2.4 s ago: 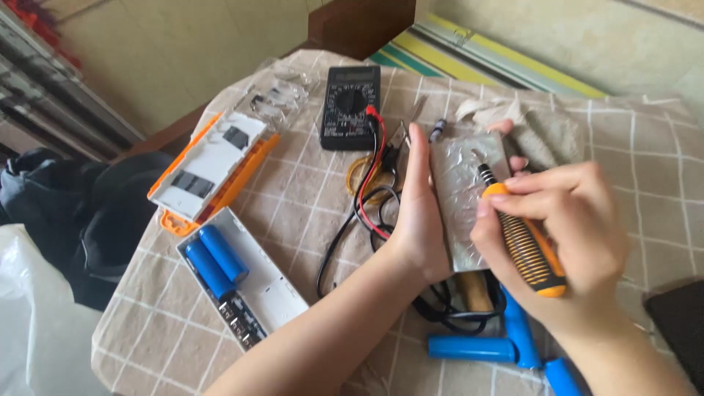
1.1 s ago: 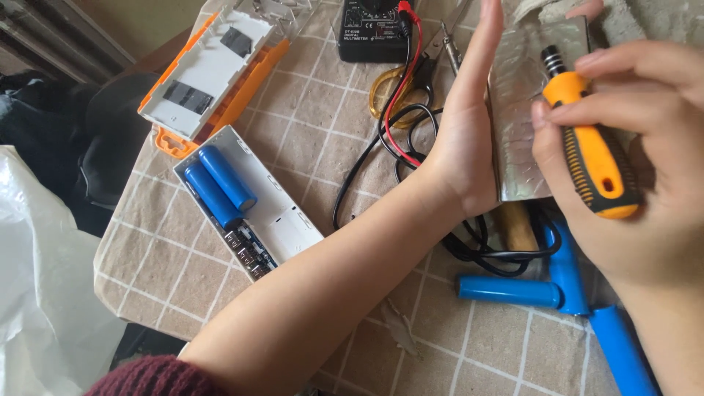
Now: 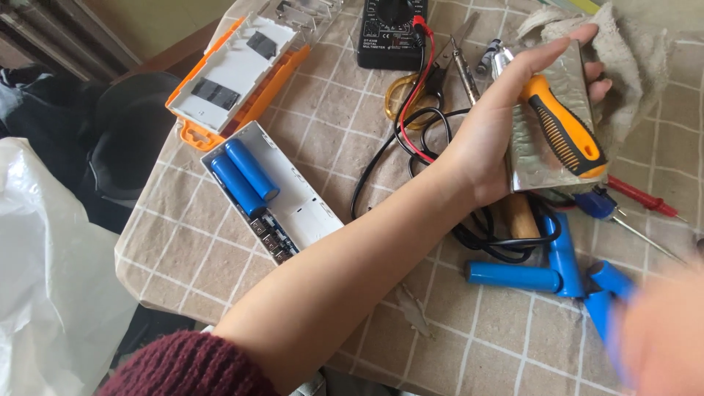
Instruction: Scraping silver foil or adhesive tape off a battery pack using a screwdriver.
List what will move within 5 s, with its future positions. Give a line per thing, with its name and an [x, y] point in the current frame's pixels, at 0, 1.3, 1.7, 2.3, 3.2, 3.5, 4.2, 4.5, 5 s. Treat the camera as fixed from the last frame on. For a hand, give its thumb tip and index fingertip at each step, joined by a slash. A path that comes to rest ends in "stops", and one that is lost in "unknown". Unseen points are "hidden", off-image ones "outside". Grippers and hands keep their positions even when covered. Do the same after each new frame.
silver foil-covered flat battery pack: [561, 99] [563, 93] [564, 93] [561, 97] [547, 113] stops
orange and black screwdriver: [553, 117] [550, 113] [547, 116] [545, 116] [701, 80] [671, 52] [665, 61] [642, 67] [634, 69]
left hand: [558, 43]/[595, 24] [553, 41]/[587, 36] [550, 42]/[587, 34] [552, 39]/[591, 26] [500, 10]/[586, 23] [499, 11]/[589, 22] [490, 20]/[599, 19] [487, 21]/[595, 22] [484, 23]/[588, 26]

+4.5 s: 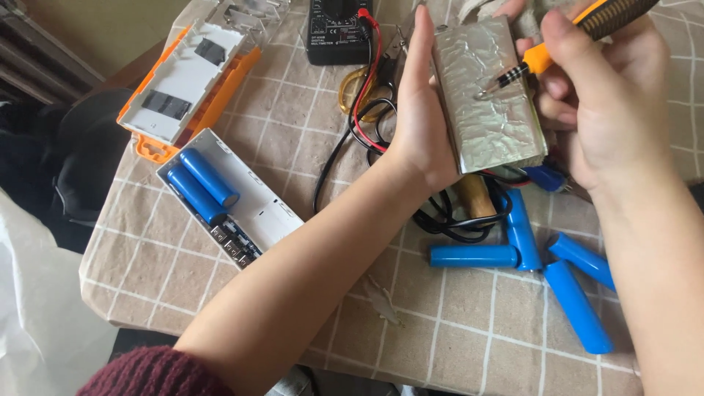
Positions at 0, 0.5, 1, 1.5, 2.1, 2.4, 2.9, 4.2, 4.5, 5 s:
orange and black screwdriver: [567, 42] [561, 44] [580, 41] [598, 27] [583, 33] [586, 32] [594, 31] [583, 39] [588, 37] [608, 31]
left hand: [420, 10]/[519, 2] [417, 12]/[513, 6] [421, 8]/outside [423, 4]/outside [422, 2]/outside [422, 4]/outside [424, 3]/outside [424, 6]/outside stops
right hand: [546, 20]/[557, 33] [542, 26]/[549, 38] [553, 36]/[567, 34] [562, 14]/[580, 26] [553, 16]/[566, 27] [547, 17]/[564, 39] [556, 15]/[569, 32] [543, 26]/[564, 35] [549, 23]/[565, 34] [564, 19]/[591, 24]

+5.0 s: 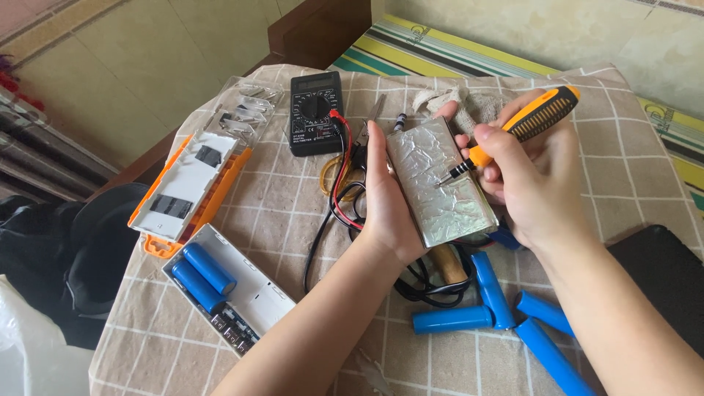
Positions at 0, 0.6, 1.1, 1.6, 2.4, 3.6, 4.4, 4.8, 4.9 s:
orange and black screwdriver: [510, 136] [492, 144] [507, 139] [500, 137] [503, 138] [512, 135] [500, 139] [498, 137] [494, 140]
right hand: [477, 129]/[498, 131] [461, 139]/[481, 138] [475, 131]/[489, 133] [467, 130]/[487, 133] [471, 129]/[491, 128] [477, 128]/[495, 131] [465, 131]/[488, 138] [468, 130]/[487, 131] [462, 135]/[483, 135]

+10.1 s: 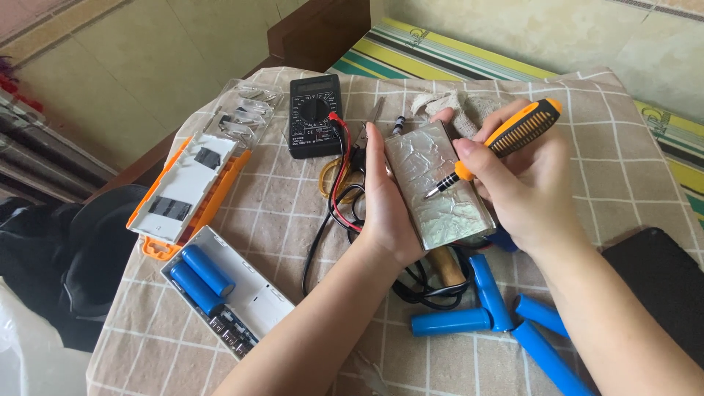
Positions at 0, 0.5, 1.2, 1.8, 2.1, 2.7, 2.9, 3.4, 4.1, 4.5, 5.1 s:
orange and black screwdriver: [495, 148] [496, 147] [498, 147] [502, 145] [491, 149] [488, 150] [489, 150] [494, 149] [516, 142] [518, 137] [518, 133]
right hand: [459, 144]/[479, 144] [461, 140]/[482, 140] [463, 141]/[484, 140] [468, 137]/[489, 133] [461, 142]/[485, 137] [455, 147]/[480, 143] [455, 146]/[478, 144] [460, 140]/[484, 140] [483, 134]/[506, 126] [491, 127]/[510, 125] [491, 123]/[512, 116]

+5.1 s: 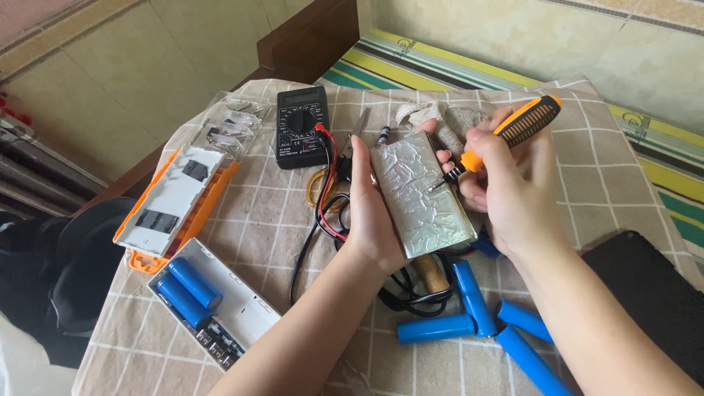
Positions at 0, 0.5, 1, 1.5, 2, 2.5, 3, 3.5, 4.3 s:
orange and black screwdriver: [497, 143] [493, 144] [495, 145] [489, 146] [488, 147] [490, 146] [495, 137] [512, 142] [469, 202]
left hand: [354, 136]/[434, 124] [353, 136]/[433, 125] [353, 135]/[435, 124] [353, 137]/[434, 124] [351, 138]/[434, 123] [352, 138]/[431, 123] [351, 138]/[433, 122] [428, 150]/[438, 122] [345, 132]/[421, 115]
right hand: [471, 133]/[491, 127] [464, 137]/[481, 133] [469, 136]/[490, 131] [460, 135]/[484, 133] [461, 136]/[479, 135] [464, 136]/[482, 131] [484, 117]/[485, 130] [469, 139]/[507, 133] [426, 172]/[448, 175]

